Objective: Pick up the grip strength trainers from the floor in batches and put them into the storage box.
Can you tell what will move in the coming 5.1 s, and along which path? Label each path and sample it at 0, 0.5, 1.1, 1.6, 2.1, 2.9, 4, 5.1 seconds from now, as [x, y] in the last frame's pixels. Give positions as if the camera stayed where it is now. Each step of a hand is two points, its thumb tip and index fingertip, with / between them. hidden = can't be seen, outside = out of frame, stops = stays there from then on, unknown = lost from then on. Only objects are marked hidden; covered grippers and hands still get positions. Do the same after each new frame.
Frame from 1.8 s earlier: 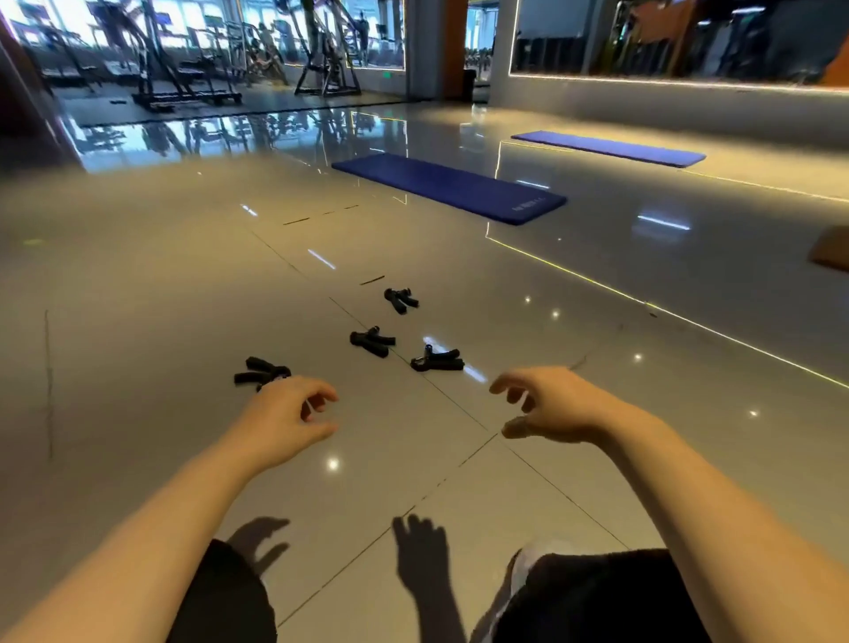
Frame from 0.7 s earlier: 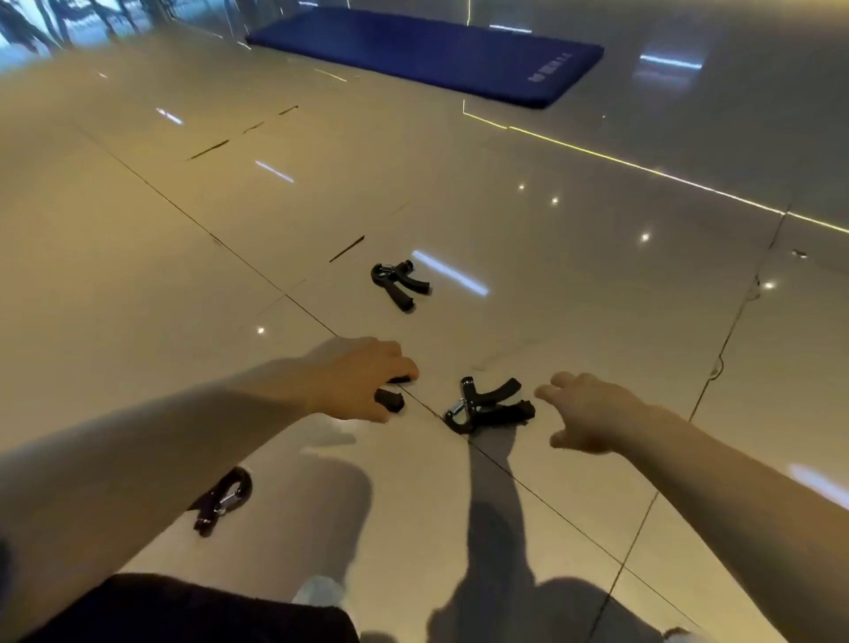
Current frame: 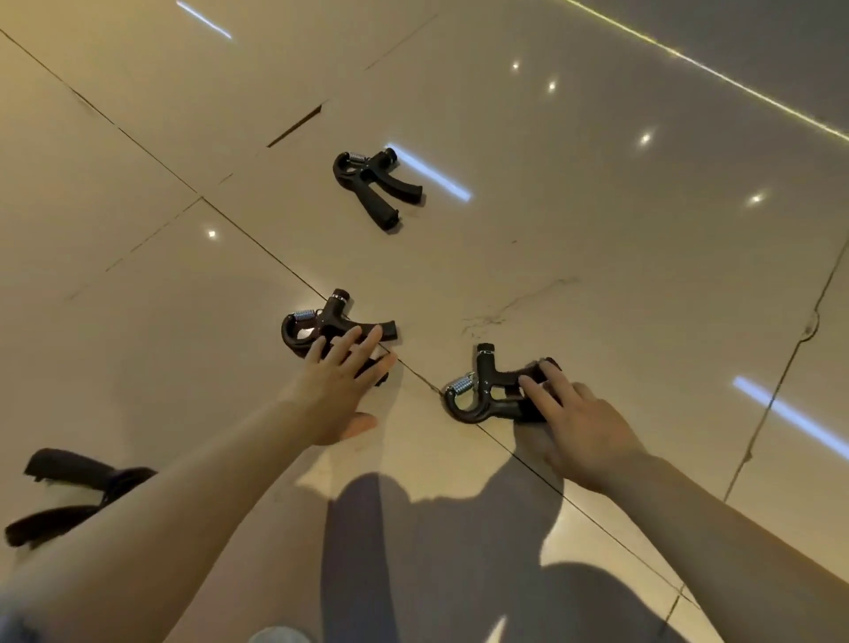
black grip strength trainer: [334, 334] [363, 409] [366, 435] [391, 493] [368, 508] [397, 491] hidden hidden
black grip strength trainer: [497, 391] [502, 473] [502, 481] [548, 550] [560, 542] [581, 582] hidden hidden
left hand: [382, 417]/[396, 350] [359, 521]/[420, 447] [394, 499]/[445, 457] [409, 562]/[433, 474] [408, 573]/[398, 494] [447, 544]/[454, 499] unknown
right hand: [543, 435]/[521, 368] [526, 610]/[542, 526] [529, 543]/[525, 477] [523, 573]/[511, 477] [532, 568]/[531, 480] [544, 611]/[547, 559] unknown

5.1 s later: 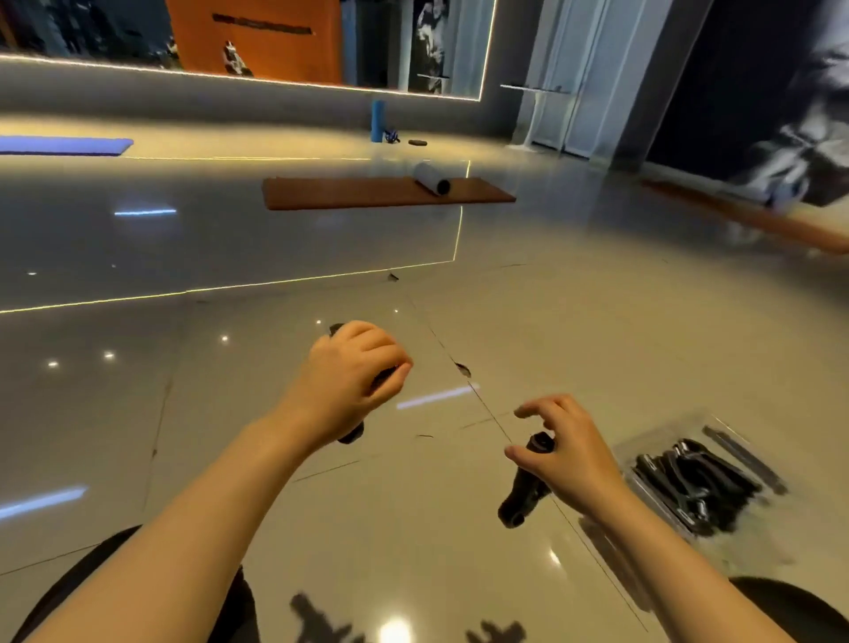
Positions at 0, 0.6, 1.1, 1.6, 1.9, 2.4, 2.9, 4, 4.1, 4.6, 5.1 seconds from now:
black grip strength trainer: [350, 391] [540, 483] [602, 530] [816, 590] outside outside [805, 476] [694, 497] [692, 497] [696, 496] [689, 494]
black grip strength trainer: [528, 481] [676, 520] [693, 514] outside outside outside [788, 443] [730, 450] [730, 439] [712, 471] [689, 469]
left hand: [406, 367]/[405, 369] [582, 497]/[558, 472] [653, 534]/[601, 496] outside/[803, 510] outside outside outside/[812, 469] [729, 515]/[714, 489] [728, 516]/[715, 491] stops
right hand: [504, 450]/[510, 413] [637, 502]/[629, 461] [659, 510]/[630, 460] outside outside outside [769, 431]/[739, 404] [718, 427]/[717, 430] [722, 414]/[720, 418] [683, 445]/[676, 450] [697, 496]/[665, 464]

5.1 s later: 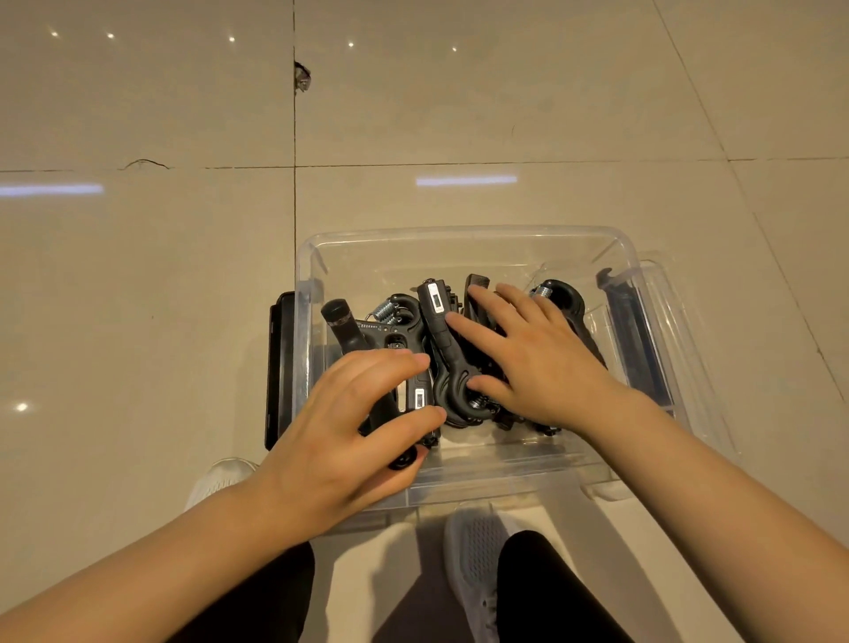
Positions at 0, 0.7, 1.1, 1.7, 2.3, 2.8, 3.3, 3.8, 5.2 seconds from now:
black grip strength trainer: [369, 378] [369, 382] [370, 377] [389, 375] [387, 370] [386, 354] stops
left hand: [422, 431]/[435, 395] [429, 427]/[426, 370] [429, 428]/[419, 362] [394, 429]/[400, 375] [358, 420]/[374, 368] [354, 415]/[370, 362] [346, 414]/[358, 352] [343, 405]/[359, 357] unknown
right hand: [467, 378]/[450, 308] [462, 399]/[449, 314] [426, 417]/[411, 343] [449, 394]/[425, 394] [446, 468]/[405, 416] [413, 424]/[391, 385] [434, 428]/[408, 392] [429, 426]/[404, 393] unknown

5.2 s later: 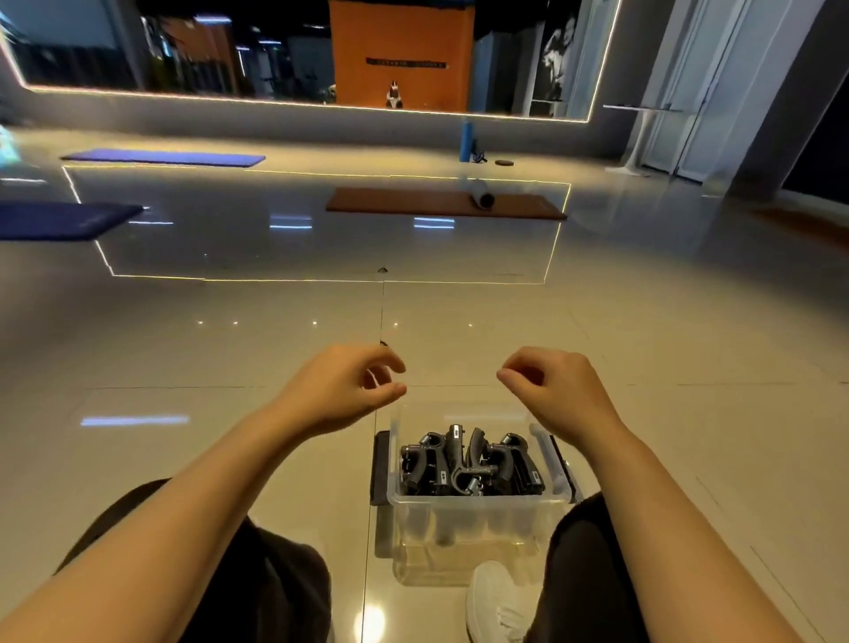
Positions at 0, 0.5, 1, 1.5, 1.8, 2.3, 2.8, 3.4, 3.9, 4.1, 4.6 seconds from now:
left hand: [412, 384]/[412, 365] [76, 436]/[67, 435] outside outside outside outside outside outside outside outside outside
right hand: [503, 371]/[499, 377] [208, 361]/[215, 365] [7, 355]/[12, 360] outside outside outside outside outside outside outside outside

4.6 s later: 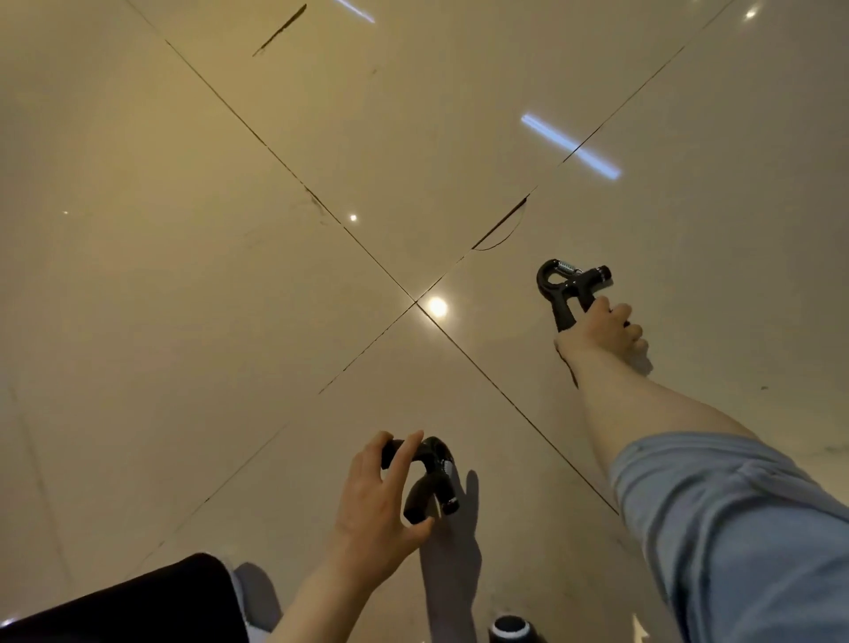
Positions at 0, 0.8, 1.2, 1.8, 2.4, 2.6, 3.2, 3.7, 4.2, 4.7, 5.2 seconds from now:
black grip strength trainer: [424, 473] outside hidden hidden hidden hidden hidden hidden hidden hidden hidden
black grip strength trainer: [573, 292] [515, 480] outside hidden hidden hidden hidden hidden hidden hidden hidden
left hand: [436, 519]/[421, 431] outside unknown
right hand: [568, 342]/[600, 313] [505, 494]/[560, 448] unknown

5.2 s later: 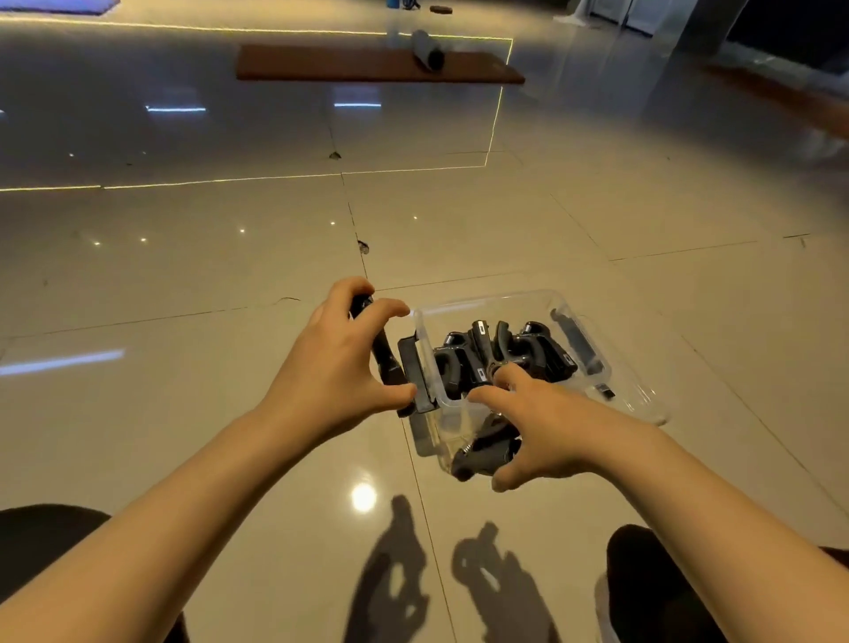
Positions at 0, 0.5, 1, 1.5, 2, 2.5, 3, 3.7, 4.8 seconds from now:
black grip strength trainer: [385, 355] [489, 376] [586, 357] [567, 323] [533, 322] [494, 308] [471, 343] [467, 348] [473, 335]
black grip strength trainer: [488, 447] [579, 423] [667, 340] [630, 315] [634, 309] [558, 294] [545, 362] stops
left hand: [416, 387]/[409, 304] [528, 406]/[499, 334] [627, 387]/[593, 332] [593, 339]/[574, 286] [547, 335]/[562, 267] [513, 324]/[482, 277] [488, 362]/[456, 326] [490, 360]/[451, 344] [483, 338]/[468, 331]
right hand: [487, 482]/[460, 384] [587, 453]/[537, 385] [678, 358]/[612, 317] [635, 331]/[574, 289] [640, 329]/[582, 289] [592, 316]/[551, 299] [558, 367]/[534, 360] [547, 368]/[533, 359] [540, 359]/[532, 358]

